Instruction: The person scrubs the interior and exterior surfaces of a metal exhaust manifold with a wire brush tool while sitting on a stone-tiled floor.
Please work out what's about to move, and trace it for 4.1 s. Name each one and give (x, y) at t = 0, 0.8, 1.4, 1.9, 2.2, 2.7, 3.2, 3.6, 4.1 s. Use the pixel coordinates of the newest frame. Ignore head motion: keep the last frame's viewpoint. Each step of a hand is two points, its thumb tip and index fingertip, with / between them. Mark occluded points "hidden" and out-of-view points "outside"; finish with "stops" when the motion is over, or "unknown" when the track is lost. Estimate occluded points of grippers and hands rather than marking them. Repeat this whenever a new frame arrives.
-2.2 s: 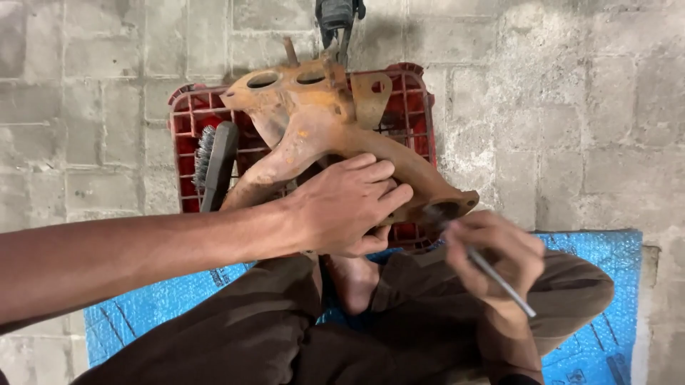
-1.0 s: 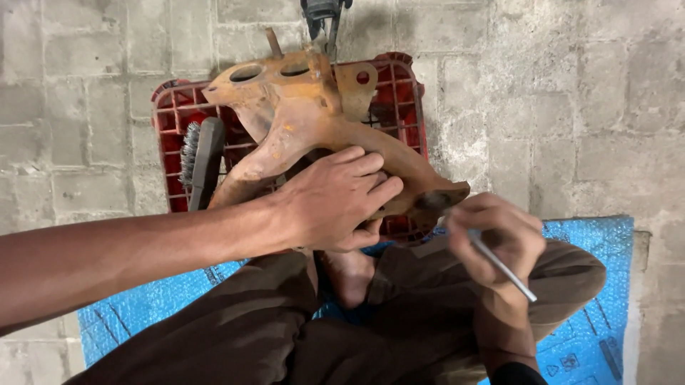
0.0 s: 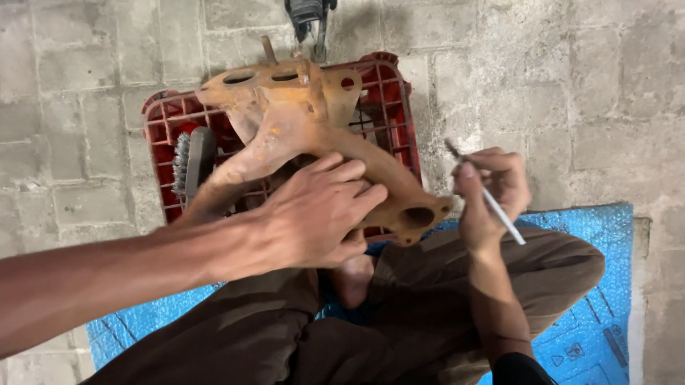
rusty metal exhaust manifold: (300, 137) (283, 146) (233, 153) (200, 184) (236, 193) (241, 182) (227, 173) (247, 169) (297, 109)
thin metal-handled wire brush: (486, 192) (410, 210) (391, 205) (427, 223) (453, 164) (290, 137) (262, 105) (280, 92) (321, 32)
left hand: (359, 236)/(369, 203) (328, 284)/(319, 227) (221, 235)/(223, 238) (185, 245)/(181, 264) (194, 266)/(201, 260) (185, 236)/(231, 230) (193, 242)/(172, 247) (194, 222)/(198, 239) (260, 145)/(263, 167)
right hand: (471, 162)/(472, 169) (393, 186)/(390, 185) (377, 174)/(382, 172) (396, 193)/(388, 177) (422, 143)/(403, 113) (241, 166)/(253, 105) (231, 154)/(263, 106) (255, 137)/(279, 85) (296, 70)/outside

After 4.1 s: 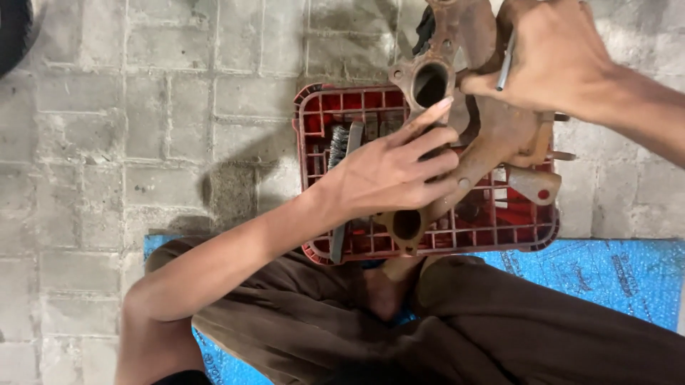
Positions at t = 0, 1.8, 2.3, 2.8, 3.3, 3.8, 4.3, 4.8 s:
rusty metal exhaust manifold: (476, 123) hidden (463, 124) (466, 124) (466, 124) (464, 122) (460, 116) (466, 120)
thin metal-handled wire brush: (507, 53) hidden hidden (584, 59) (537, 208) (502, 240) (474, 185) (515, 251)
left hand: (442, 153)/(442, 174) (378, 163)/(375, 122) (420, 215)/(393, 167) (427, 235)/(404, 173) (423, 235)/(401, 181) (418, 233)/(399, 179) (418, 243)/(398, 179) (417, 240)/(407, 202)

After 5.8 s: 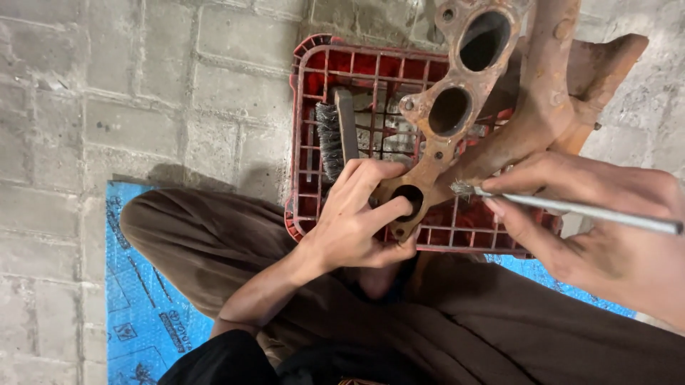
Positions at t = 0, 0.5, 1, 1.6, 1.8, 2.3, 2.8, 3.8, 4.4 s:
thin metal-handled wire brush: (567, 207) (505, 259) (521, 258) (503, 270) (504, 267) (504, 272) (500, 273) (502, 273) (509, 253)
right hand: (489, 212)/(487, 187) (464, 243)/(464, 233) (474, 242)/(481, 235) (456, 246)/(475, 254) (462, 244)/(474, 250) (455, 251)/(476, 254) (455, 255)/(470, 254) (457, 254)/(465, 260) (460, 250)/(453, 233)

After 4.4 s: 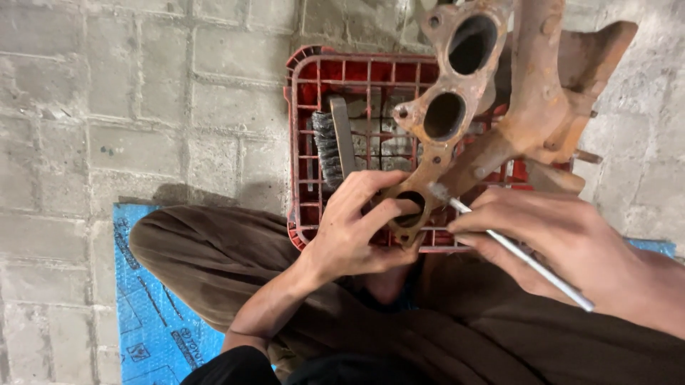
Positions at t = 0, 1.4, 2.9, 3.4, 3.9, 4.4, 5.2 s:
thin metal-handled wire brush: (512, 248) (516, 228) (632, 191) (509, 248) (552, 229) (584, 217) (517, 204)
right hand: (462, 248)/(453, 232) (582, 249)/(494, 254) (605, 196)/(585, 164) (491, 240)/(487, 228) (515, 215)/(502, 202) (524, 189)/(514, 206) (558, 197)/(510, 233)

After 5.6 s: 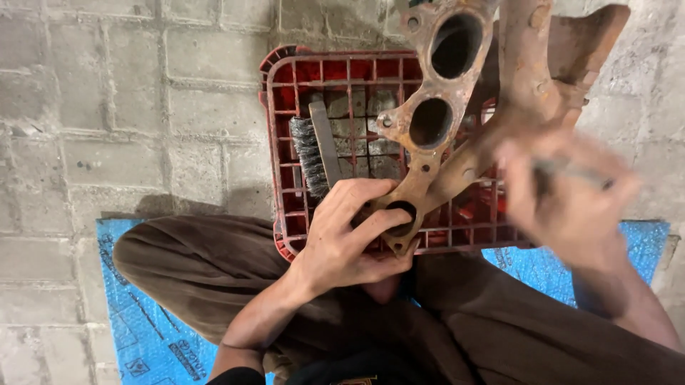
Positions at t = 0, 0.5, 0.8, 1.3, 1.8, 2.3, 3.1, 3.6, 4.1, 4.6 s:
thin metal-handled wire brush: (557, 168) (511, 189) (512, 193) (485, 200) (492, 211) (535, 154) (539, 195) (499, 224) (591, 161) (507, 234)
left hand: (415, 239)/(404, 215) (416, 243)/(406, 213) (417, 243)/(404, 211) (418, 248)/(392, 202) (416, 244)/(391, 199) stops
right hand: (499, 150)/(498, 155) (480, 164)/(481, 168) (475, 167)/(477, 178) (467, 171)/(472, 187) (489, 176)/(476, 175) (500, 138)/(502, 167) (489, 167)/(494, 175) (470, 196)/(469, 186) (544, 158)/(532, 169) (539, 225)/(483, 226)

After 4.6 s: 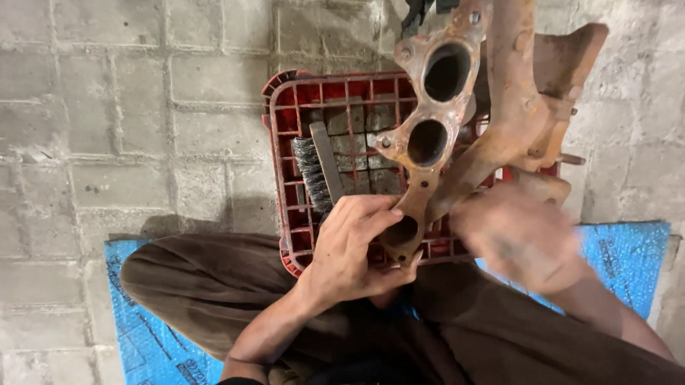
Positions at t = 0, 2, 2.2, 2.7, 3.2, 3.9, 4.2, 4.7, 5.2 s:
thin metal-handled wire brush: (505, 246) (561, 216) (579, 210) (509, 252) (572, 214) (500, 248) (523, 240) (579, 205) (503, 242)
left hand: (420, 250)/(396, 213) (419, 250)/(395, 214) (418, 252)/(394, 216) (418, 253)/(394, 216) (417, 253)/(392, 216) (415, 252)/(394, 215) (415, 254)/(391, 184) (415, 254)/(396, 186) (418, 252)/(397, 185)
right hand: (534, 237)/(483, 237) (504, 179)/(498, 177) (525, 180)/(509, 202) (502, 234)/(489, 240) (521, 182)/(515, 196) (482, 233)/(483, 229) (495, 210)/(487, 214) (524, 174)/(514, 196) (485, 222)/(475, 223)

